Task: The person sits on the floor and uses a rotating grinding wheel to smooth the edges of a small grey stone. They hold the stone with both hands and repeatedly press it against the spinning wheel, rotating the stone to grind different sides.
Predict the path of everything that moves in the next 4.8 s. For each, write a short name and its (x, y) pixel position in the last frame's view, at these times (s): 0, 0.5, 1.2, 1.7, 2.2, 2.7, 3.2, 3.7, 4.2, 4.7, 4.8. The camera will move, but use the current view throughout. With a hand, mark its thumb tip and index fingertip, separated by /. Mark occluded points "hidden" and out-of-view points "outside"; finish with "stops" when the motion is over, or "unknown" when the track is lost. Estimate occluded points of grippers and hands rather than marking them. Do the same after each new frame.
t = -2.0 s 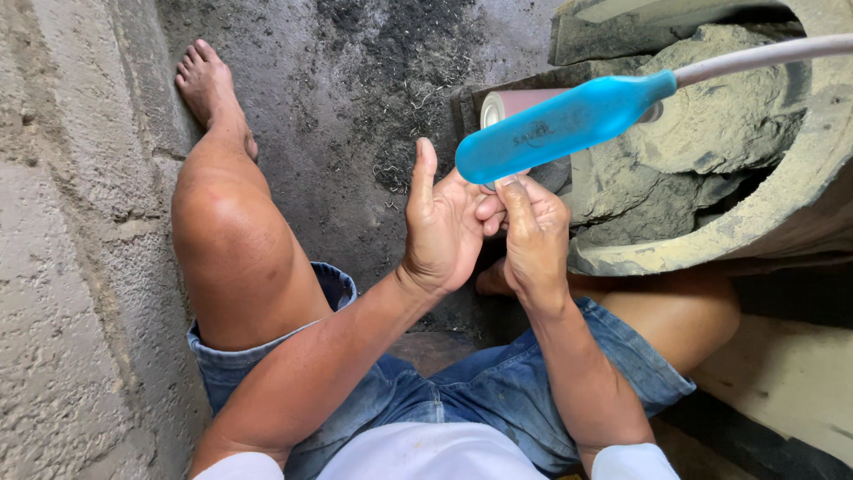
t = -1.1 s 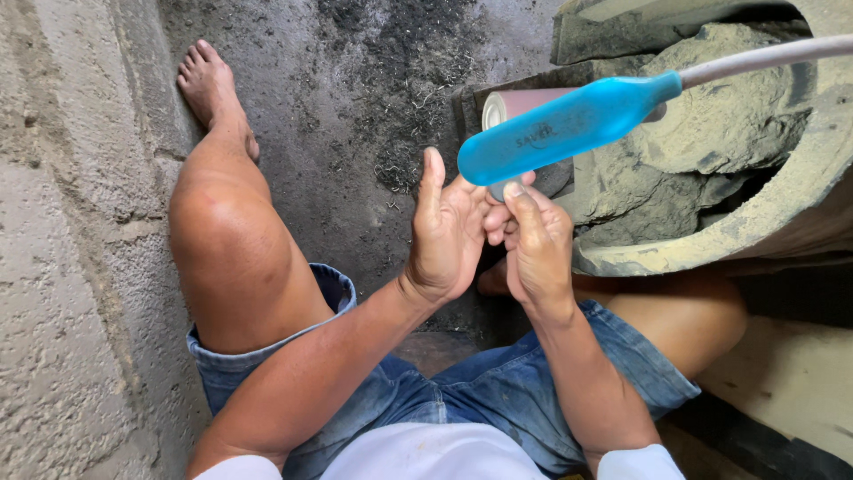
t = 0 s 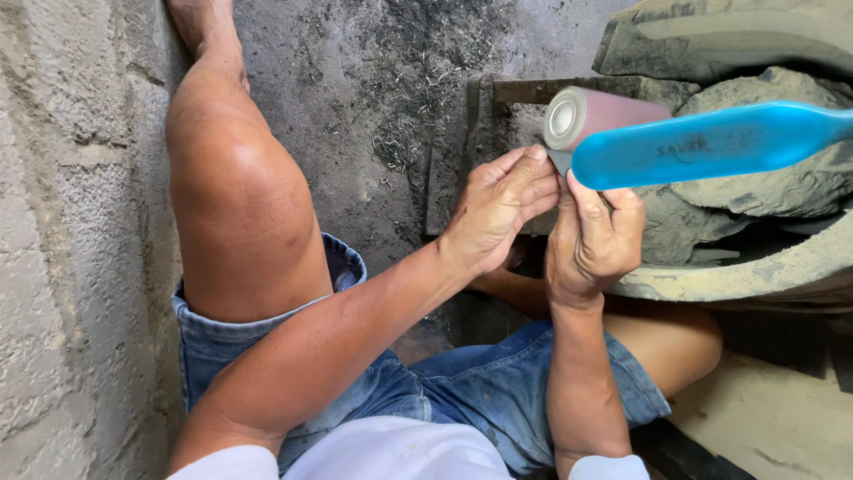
small flat grey stone: (558, 159) (561, 156) (561, 159) (558, 154) (547, 165) (535, 175) (525, 184) (551, 163) (559, 158) stops
left hand: (549, 149)/(559, 146) (554, 134)/(567, 129) (558, 147)/(570, 143) (548, 129)/(564, 136) (552, 139)/(567, 146) (556, 145)/(571, 153) (520, 188)/(528, 179) (536, 181)/(557, 174) (547, 175)/(573, 172) (569, 179)/(593, 172) (569, 178)/(593, 171)
right hand: (571, 172)/(573, 172) (565, 163)/(571, 163) (575, 180)/(585, 180) (572, 166)/(580, 167) (576, 176)/(586, 178) (578, 184)/(591, 185) (532, 186)/(533, 183) (534, 172)/(526, 161) (542, 165)/(526, 152) stops

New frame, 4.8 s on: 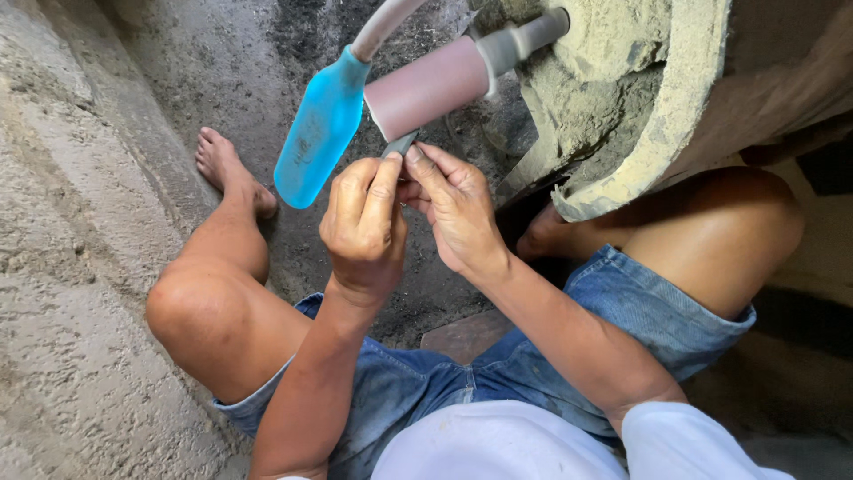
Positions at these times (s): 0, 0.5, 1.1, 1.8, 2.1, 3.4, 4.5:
left hand: (381, 171)/(397, 152) (377, 169)/(392, 153) (378, 168)/(396, 153) (377, 172)/(388, 160) (380, 167)/(388, 160) (386, 162)/(389, 156) (384, 168)/(379, 165)

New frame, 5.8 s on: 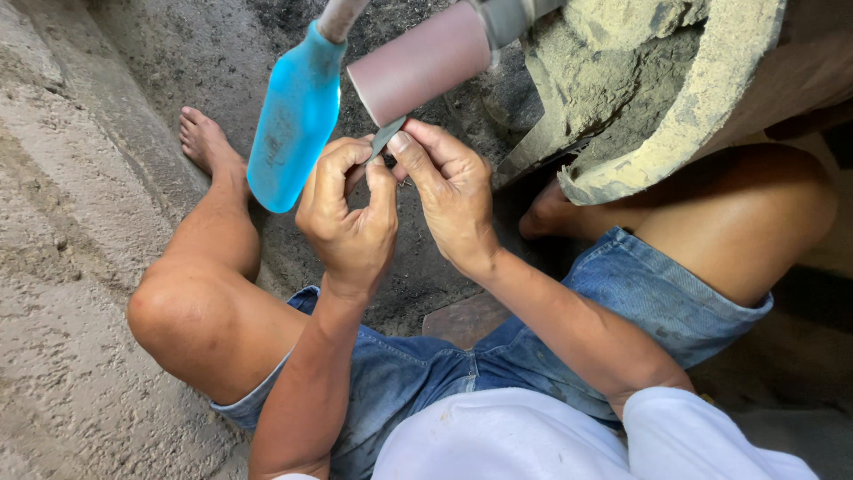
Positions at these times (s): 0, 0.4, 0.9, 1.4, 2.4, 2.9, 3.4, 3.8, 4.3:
small flat grey stone: (385, 137) (403, 155) (428, 153) (406, 126) (400, 128) (400, 128) (429, 177) (422, 206) (413, 191)
left hand: (372, 156)/(369, 153) (401, 170)/(400, 158) (420, 148)/(440, 136) (404, 118)/(428, 104) (393, 119)/(420, 108) (384, 118)/(419, 107) (412, 184)/(414, 151) (411, 221)/(411, 195) (396, 206)/(387, 186)
right hand: (397, 137)/(390, 121) (418, 167)/(419, 149) (430, 165)/(424, 155) (417, 140)/(410, 140) (415, 139)/(412, 139) (419, 139)/(420, 139) (448, 183)/(455, 172) (447, 202)/(450, 186) (436, 190)/(437, 176)

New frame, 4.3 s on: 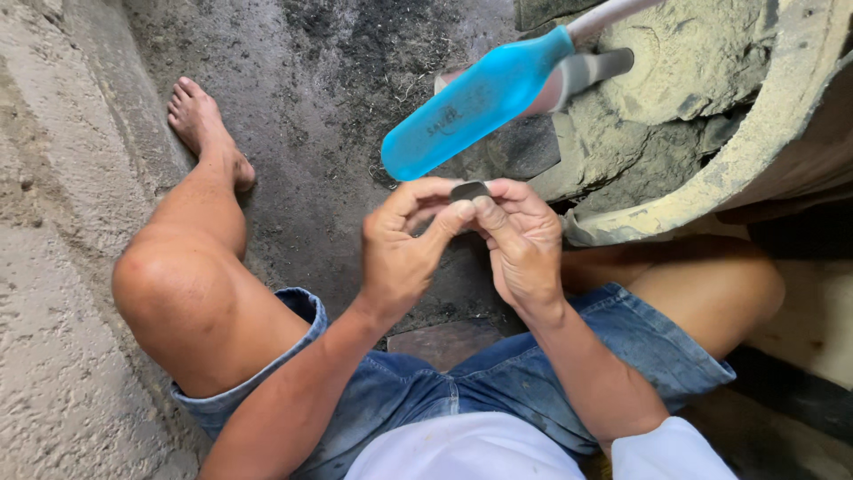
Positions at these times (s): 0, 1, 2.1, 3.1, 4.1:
small flat grey stone: (469, 193) (451, 133) (468, 173) (465, 138) (462, 134)
left hand: (462, 201)/(455, 182) (439, 152)/(455, 142) (459, 176)/(457, 170) (449, 133)/(475, 126) (441, 129)/(469, 124)
right hand: (482, 199)/(484, 187) (462, 135)/(449, 126) (481, 182)/(481, 168) (469, 145)/(467, 143) (469, 146)/(470, 140)

